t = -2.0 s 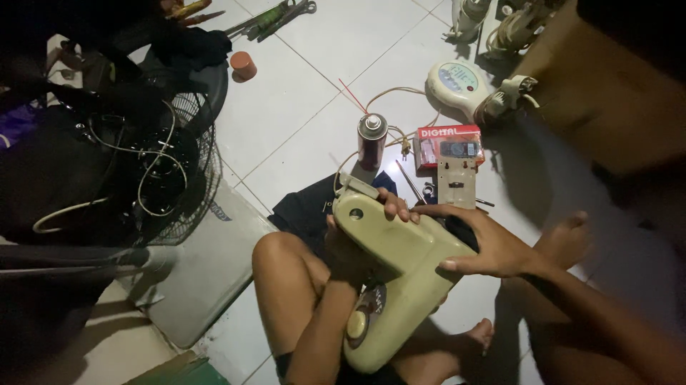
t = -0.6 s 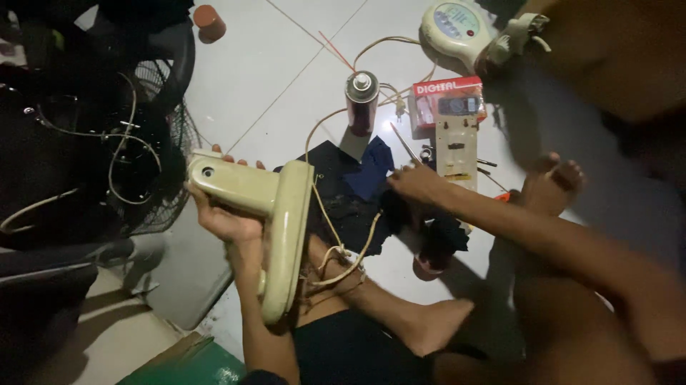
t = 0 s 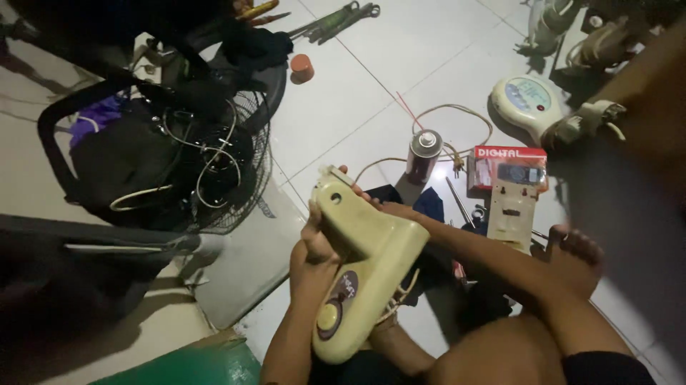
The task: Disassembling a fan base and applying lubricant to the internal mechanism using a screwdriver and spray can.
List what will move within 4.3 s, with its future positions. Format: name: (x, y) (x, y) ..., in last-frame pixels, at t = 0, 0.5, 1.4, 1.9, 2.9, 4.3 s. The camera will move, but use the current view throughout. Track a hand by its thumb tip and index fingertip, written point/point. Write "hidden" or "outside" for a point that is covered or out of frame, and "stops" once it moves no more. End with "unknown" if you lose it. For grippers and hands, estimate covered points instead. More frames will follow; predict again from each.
cream plastic fan base: (372, 262) (410, 285) (502, 312) (488, 289) (484, 292) (480, 298)
left hand: (329, 243)/(338, 231) (340, 224)/(388, 193) (547, 283)/(508, 209) (573, 263)/(523, 210) (547, 267)/(496, 194) (488, 247)/(486, 200)
right hand: (366, 220)/(369, 218) (439, 198)/(437, 181) (541, 258)/(540, 237) (541, 238)/(546, 231) (495, 270)/(482, 234) (481, 265)/(492, 212)

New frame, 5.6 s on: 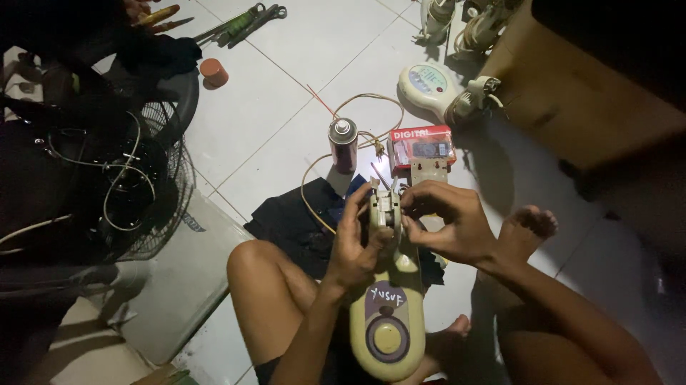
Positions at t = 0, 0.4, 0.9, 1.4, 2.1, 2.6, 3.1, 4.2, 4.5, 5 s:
cream plastic fan base: (387, 283) (385, 289) (378, 292) (386, 266) (376, 256) (356, 265) (272, 267) (320, 248) (300, 251) (320, 251)
screwdriver with American flag handle: hidden hidden hidden hidden hidden hidden (386, 248) (386, 248) (386, 248) (455, 202)
left hand: (396, 242)/(378, 189) (388, 233)/(377, 188) (369, 224)/(373, 189) (400, 216)/(354, 168) (393, 212)/(364, 160) (346, 232)/(340, 199) (238, 229)/(231, 220) (283, 227)/(273, 215) (264, 229)/(253, 217) (285, 226)/(273, 219)
right hand: (405, 215)/(404, 204) (403, 221)/(400, 203) (390, 210)/(388, 203) (375, 240)/(373, 193) (384, 225)/(381, 184) (376, 211)/(370, 182) (418, 214)/(410, 205) (383, 241)/(380, 234) (394, 236)/(392, 226) (430, 188)/(433, 176)

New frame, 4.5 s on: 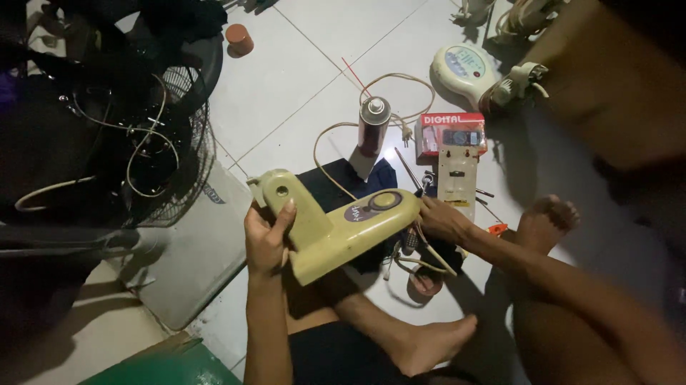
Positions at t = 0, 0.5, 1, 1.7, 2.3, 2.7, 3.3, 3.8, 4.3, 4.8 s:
cream plastic fan base: (332, 230) (353, 232) (381, 247) (386, 253) (382, 258) stops
screwdriver with American flag handle: (408, 235) (499, 193) (476, 221) (452, 226) (445, 242) (441, 248) (465, 203) (438, 238) (443, 225) (465, 180)
left hand: (298, 204)/(286, 191) (320, 202)/(306, 194) (372, 214)/(357, 199) (379, 217)/(364, 200) (380, 222)/(360, 202) (379, 229)/(361, 204) (366, 225)/(350, 206) (379, 227)/(365, 206) (378, 228)/(363, 207) (356, 223)/(343, 207)
right hand: (416, 222)/(415, 212) (472, 176)/(476, 163) (424, 207)/(397, 219) (398, 219)/(382, 208) (394, 224)/(377, 219) (388, 228)/(372, 222) (401, 202)/(386, 206) (386, 220)/(378, 220) (391, 214)/(382, 215) (441, 174)/(440, 169)

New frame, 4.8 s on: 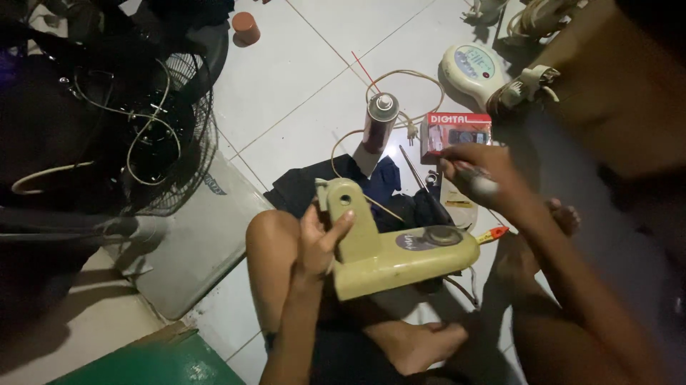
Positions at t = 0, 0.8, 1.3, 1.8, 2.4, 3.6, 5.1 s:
cream plastic fan base: (381, 251) (287, 224) (246, 220) (245, 221) (297, 219) (300, 232) (326, 219)
screwdriver with American flag handle: (469, 175) (415, 201) (416, 206) (416, 206) (416, 206) (416, 206) hidden
left hand: (359, 216)/(346, 199) (241, 207)/(218, 181) (190, 205)/(157, 179) (201, 195)/(176, 187) (265, 199)/(248, 184) (244, 200)/(259, 183) (289, 192)/(278, 182)
right hand: (446, 169)/(444, 164) (419, 211)/(426, 213) (414, 203)/(426, 197) (349, 193)/(341, 190) (341, 182)/(343, 182) (464, 190)/(457, 189) (361, 129)/(379, 92)

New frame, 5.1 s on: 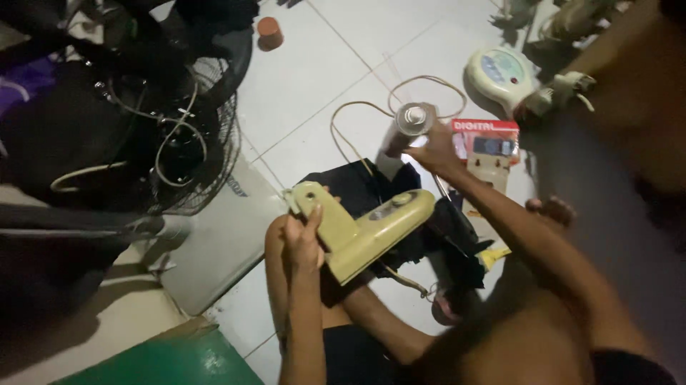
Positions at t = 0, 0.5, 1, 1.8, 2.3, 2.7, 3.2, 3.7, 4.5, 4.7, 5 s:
cream plastic fan base: (356, 233) (371, 237) (380, 245) (383, 246) (383, 247) (383, 247) (383, 248) (383, 248) (385, 247) (384, 244) (376, 246)
spray can with red straw: (408, 129) (455, 242) (448, 266) (450, 263) (448, 263) (447, 263) (447, 264) (447, 264) (461, 226) (467, 140) (421, 120)
left hand: (320, 206)/(309, 194) (346, 211)/(340, 210) (371, 215)/(359, 208) (371, 218)/(358, 208) (371, 215)/(358, 206) (372, 216)/(358, 206) (375, 214)/(355, 206) (372, 216)/(359, 207) (371, 207)/(349, 209) (352, 216)/(350, 210) (349, 212)/(339, 203)
right hand: (394, 143)/(414, 107) (436, 255)/(411, 193) (420, 269)/(399, 215) (421, 263)/(402, 209) (420, 263)/(400, 209) (418, 263)/(399, 210) (418, 264)/(397, 210) (419, 265)/(398, 211) (443, 233)/(434, 159) (474, 161)/(491, 64) (416, 128)/(431, 86)

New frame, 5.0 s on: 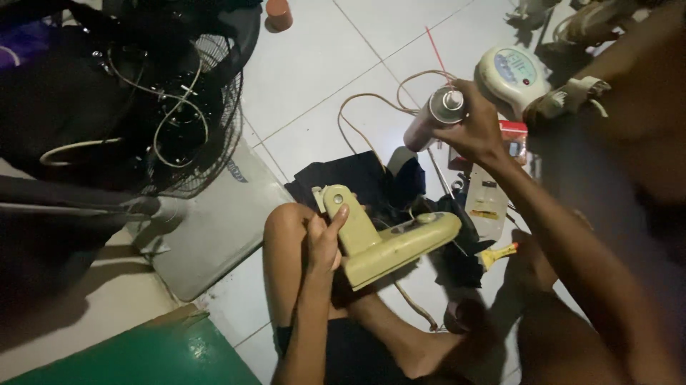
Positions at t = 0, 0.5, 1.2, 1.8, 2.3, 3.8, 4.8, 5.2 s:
cream plastic fan base: (377, 244) (380, 249) (309, 245) (368, 236) (403, 239) (424, 259) stops
spray can with red straw: (435, 118) (416, 121) (426, 130) stops
left hand: (352, 207)/(341, 197) (347, 212)/(342, 196) (269, 215)/(267, 201) (331, 202)/(324, 188) (378, 198)/(366, 188) (411, 227)/(397, 218) stops
right hand: (427, 126)/(446, 83) (413, 124)/(431, 88) (442, 224)/(447, 218) (440, 234)/(443, 236) (458, 224)/(462, 226) (451, 242)/(439, 234) (430, 227)/(423, 216) (432, 223)/(424, 210)

